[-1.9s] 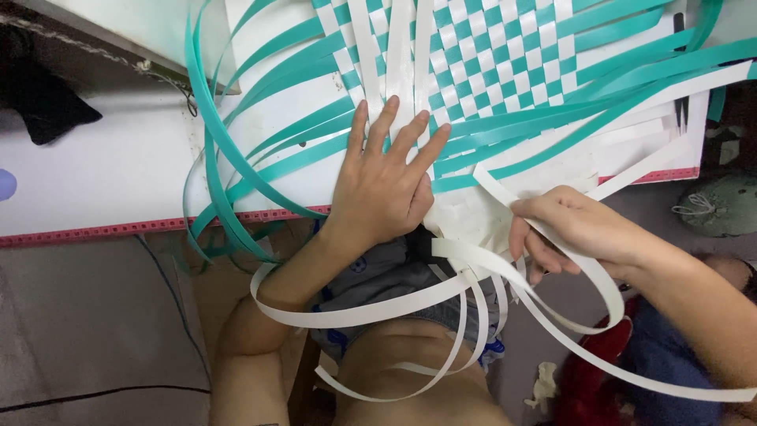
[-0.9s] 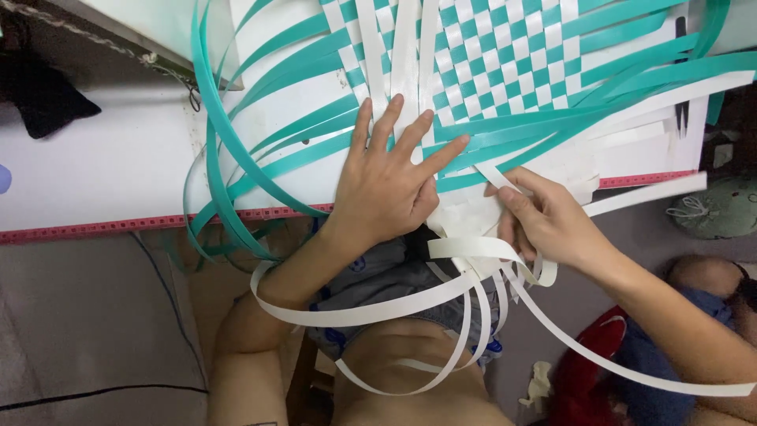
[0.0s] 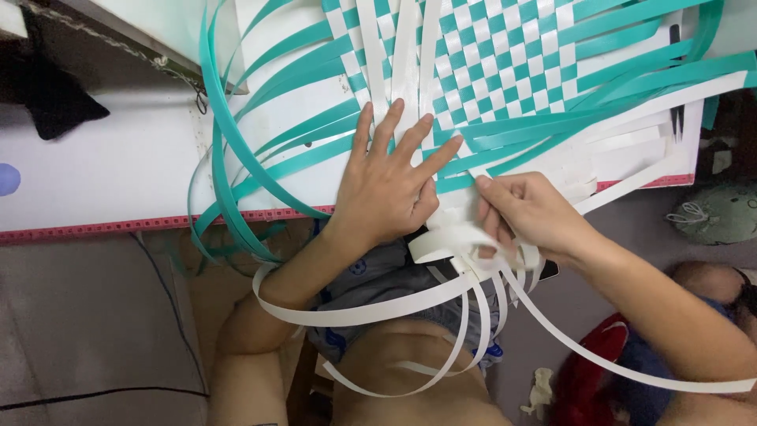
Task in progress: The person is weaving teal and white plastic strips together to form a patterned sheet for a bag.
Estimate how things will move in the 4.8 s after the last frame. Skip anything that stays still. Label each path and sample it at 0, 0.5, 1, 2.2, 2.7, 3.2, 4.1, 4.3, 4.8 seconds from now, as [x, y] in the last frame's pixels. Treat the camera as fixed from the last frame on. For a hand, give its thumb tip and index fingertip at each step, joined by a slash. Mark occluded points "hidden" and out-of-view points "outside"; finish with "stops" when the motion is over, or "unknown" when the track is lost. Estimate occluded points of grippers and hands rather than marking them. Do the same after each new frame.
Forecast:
white plastic strip: [479, 237] [501, 197] [459, 194] [450, 91] [455, 85] [461, 78] [469, 70] [468, 70] [443, 62]
left hand: [433, 176]/[460, 139] [432, 176]/[456, 135] [432, 178]/[459, 145] [432, 181]/[469, 146] [432, 179]/[466, 151] [433, 179]/[460, 153] [433, 178]/[462, 155] [434, 177]/[455, 158] [433, 180]/[451, 167]
right hand: [476, 175]/[480, 225] [515, 206]/[523, 220] [455, 165]/[482, 190] outside unknown

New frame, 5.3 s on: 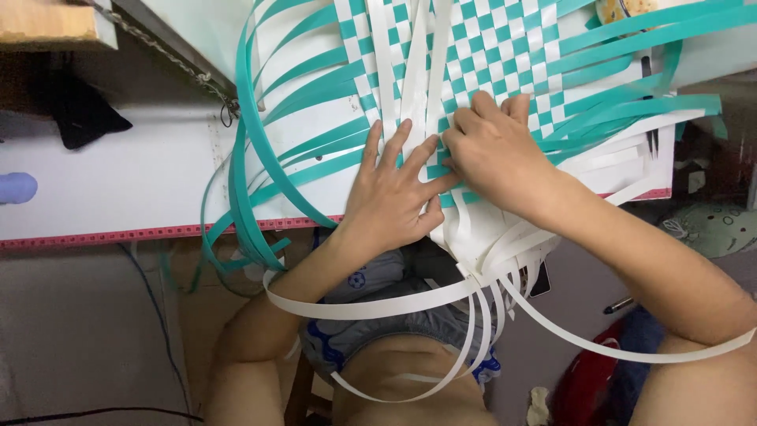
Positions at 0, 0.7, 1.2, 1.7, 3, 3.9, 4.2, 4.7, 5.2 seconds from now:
white plastic strip: [436, 77] [434, 75] [459, 84] [458, 82] [439, 78] [429, 68] [438, 73] [441, 97] [441, 97]
teal plastic strip: [533, 170] [533, 170] [533, 170] [533, 170] [533, 170] [533, 170] [533, 170] [565, 153] [591, 211]
left hand: [442, 194]/[457, 178] [439, 193]/[464, 169] [439, 190]/[458, 159] [435, 196]/[456, 161] [439, 193]/[449, 153] [437, 186]/[461, 157] [437, 189]/[457, 153] [437, 182]/[459, 151] [445, 183]/[463, 151]
right hand: [459, 144]/[474, 154] [438, 135]/[450, 120] [589, 215]/[581, 201] [456, 126]/[474, 96] [439, 97]/[452, 106] [438, 74]/[447, 83] [438, 89]/[453, 77] [474, 180]/[472, 188] [500, 224]/[472, 217]

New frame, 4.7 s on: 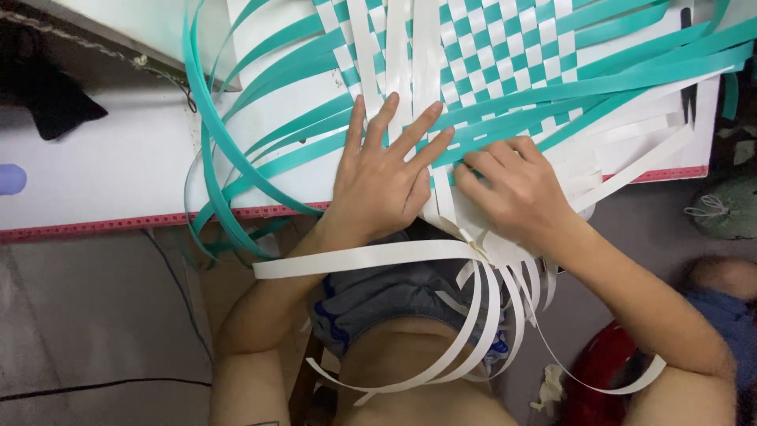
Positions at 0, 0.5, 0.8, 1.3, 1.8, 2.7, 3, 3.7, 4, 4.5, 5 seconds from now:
teal plastic strip: [562, 135] [587, 205] [588, 217] [601, 195] stops
teal plastic strip: hidden [540, 122] [540, 122] [540, 122] [552, 157] [580, 203] [581, 205] [596, 170] stops
teal plastic strip: hidden hidden hidden hidden [550, 120] [550, 120] [550, 120] [583, 161] [594, 190] [573, 183] [573, 183]
teal plastic strip: [562, 91] [562, 91] [562, 91] [562, 91] [562, 91] [562, 91] [562, 91] [562, 91] [562, 91] [575, 109] [582, 198]
left hand: [428, 166]/[452, 130] [437, 167]/[457, 130] [454, 187]/[458, 129] [444, 179]/[459, 129] [443, 177]/[458, 130] [439, 172]/[460, 134] [435, 169]/[463, 133] [433, 167]/[459, 129] [432, 166]/[458, 130] stops
right hand: [469, 163]/[467, 172] [499, 211]/[465, 205] [490, 228]/[470, 217] [486, 176]/[481, 149] [457, 178]/[470, 191] [469, 195]/[483, 210] [467, 193]/[484, 201] [486, 153]/[499, 172] [486, 175]/[501, 189] [468, 126]/[480, 106] [483, 167]/[489, 173]

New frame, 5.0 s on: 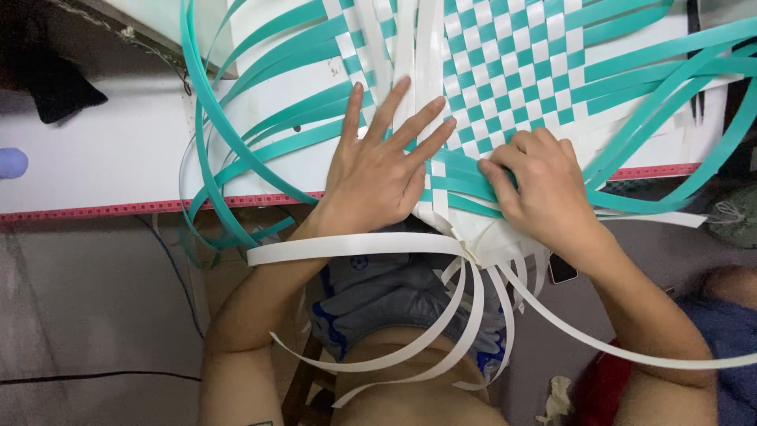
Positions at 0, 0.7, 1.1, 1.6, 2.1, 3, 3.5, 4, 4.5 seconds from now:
white plastic strip: [361, 244] [361, 244] [364, 200] [358, 116] [392, 233] [582, 295] [550, 328] [520, 271] [513, 267]
teal plastic strip: [585, 196] [589, 182] [570, 176] [581, 175] [582, 171] [566, 151] stops
left hand: [426, 161]/[457, 121] [428, 157]/[458, 120] [425, 164]/[455, 119] [431, 160]/[455, 120] [437, 171]/[467, 154] [440, 181]/[458, 164] [438, 179]/[458, 163] [442, 181]/[459, 161] [444, 183]/[460, 160]
right hand: [484, 164]/[491, 171] [485, 173]/[469, 156] [445, 212]/[435, 194] [454, 193]/[461, 155] [477, 188]/[461, 158] [667, 213]/[599, 245] [542, 279]/[531, 283] [531, 272]/[524, 273] [499, 256]/[494, 284]

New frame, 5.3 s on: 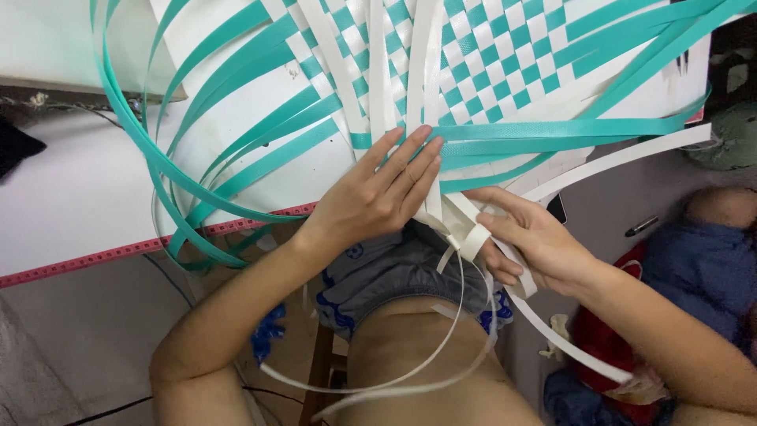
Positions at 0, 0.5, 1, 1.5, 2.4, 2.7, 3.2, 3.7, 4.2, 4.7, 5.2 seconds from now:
white plastic strip: [491, 240] [478, 234] [474, 242] [474, 243] [468, 239] [468, 240] [471, 237] [481, 239] [500, 239] [527, 250] [492, 249]
teal plastic strip: [532, 164] [533, 165] [551, 178] [545, 159] [540, 158] [544, 161] [533, 156] [529, 177] [528, 164] stops
left hand: [431, 177]/[445, 155] [427, 181]/[443, 157] [423, 185]/[441, 157] [423, 187]/[441, 158] [423, 189]/[441, 160] [422, 187]/[439, 159] [423, 190]/[440, 163] [424, 180]/[438, 162] [425, 178]/[437, 161] [422, 177]/[441, 163] [425, 181]/[449, 170]
right hand: [478, 217]/[454, 195] [457, 180]/[475, 219] [462, 190]/[459, 210] [469, 174]/[469, 191] [469, 157]/[467, 191] [471, 159]/[468, 198] [475, 186]/[469, 190] [478, 159]/[479, 207] [509, 172]/[500, 199] [543, 207]/[533, 225] [492, 182]/[475, 203]

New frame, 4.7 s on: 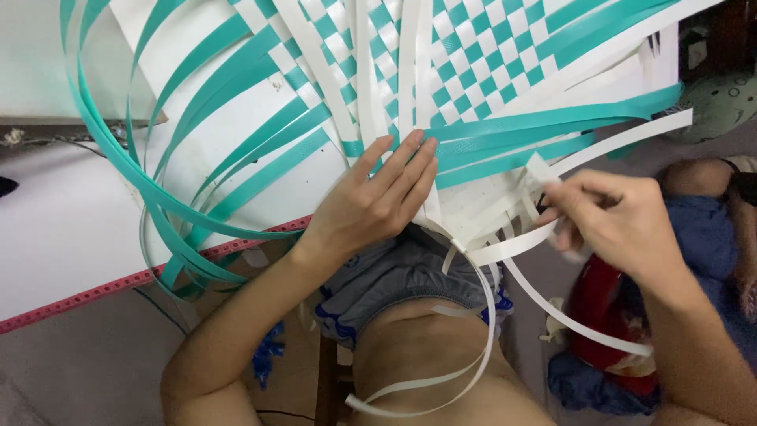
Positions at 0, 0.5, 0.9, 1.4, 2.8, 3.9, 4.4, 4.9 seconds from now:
white plastic strip: [532, 237] [497, 240] [493, 245] [497, 246] [503, 253] [512, 258] [552, 296] [534, 250]
teal plastic strip: [520, 160] [520, 160] [545, 154] [547, 170] [540, 156] [541, 151] [533, 148] [526, 148]
right hand: [543, 193]/[535, 212] [491, 173]/[475, 196] [495, 163]/[510, 205] [502, 179]/[511, 220] [508, 165]/[513, 202] [509, 139]/[505, 181] [497, 171]/[495, 167] [518, 164]/[520, 177]

